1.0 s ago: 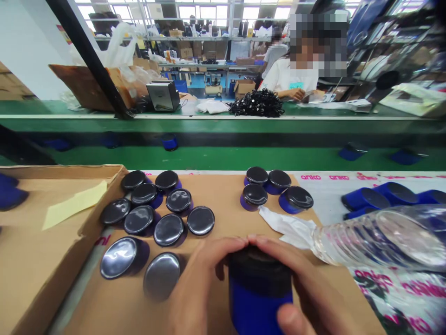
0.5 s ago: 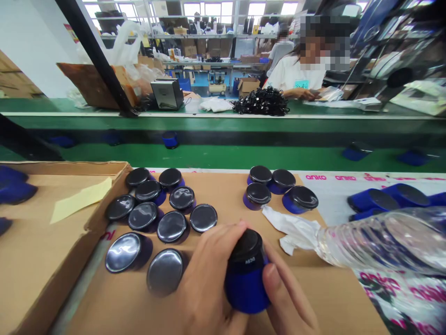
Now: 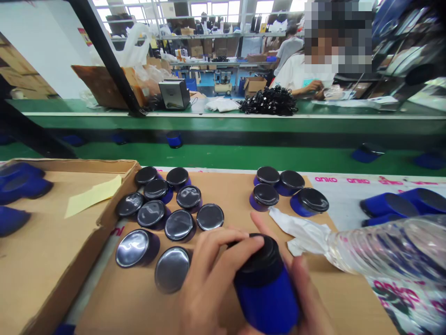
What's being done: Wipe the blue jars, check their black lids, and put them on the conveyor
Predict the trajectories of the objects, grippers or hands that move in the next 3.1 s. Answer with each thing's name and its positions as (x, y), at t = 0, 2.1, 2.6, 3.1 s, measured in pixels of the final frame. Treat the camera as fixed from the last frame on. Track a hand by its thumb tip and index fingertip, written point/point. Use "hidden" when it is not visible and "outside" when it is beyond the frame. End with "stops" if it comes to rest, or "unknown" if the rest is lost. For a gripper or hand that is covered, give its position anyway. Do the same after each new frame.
blue jar with black lid: (265, 285) (261, 260) (267, 264) (247, 249)
left hand: (251, 294)/(261, 244) (221, 249)/(244, 227) (272, 319)/(253, 228) (247, 273)/(224, 211)
right hand: (298, 245)/(262, 219) (288, 253)/(275, 211) unknown

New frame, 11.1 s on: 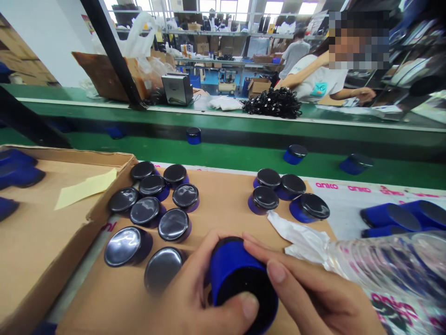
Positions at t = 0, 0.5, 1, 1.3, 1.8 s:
blue jar with black lid: (242, 284) (253, 267) (263, 284) (258, 277) (258, 275)
left hand: (268, 302)/(251, 248) (244, 274)/(251, 231) (254, 294)/(250, 230) (244, 282)/(254, 230) (239, 287)/(257, 234)

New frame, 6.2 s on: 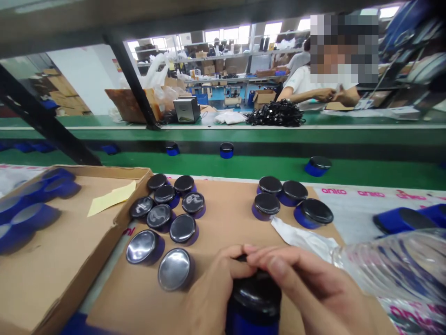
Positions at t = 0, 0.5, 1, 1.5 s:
blue jar with black lid: (254, 302) (247, 293) (243, 291) (253, 293)
left hand: (258, 307)/(262, 269) (252, 311)/(253, 271) (237, 288)/(249, 262) (226, 279)/(254, 258)
right hand: (262, 266)/(252, 274) (359, 287)/(297, 264) (287, 261)/(255, 224) unknown

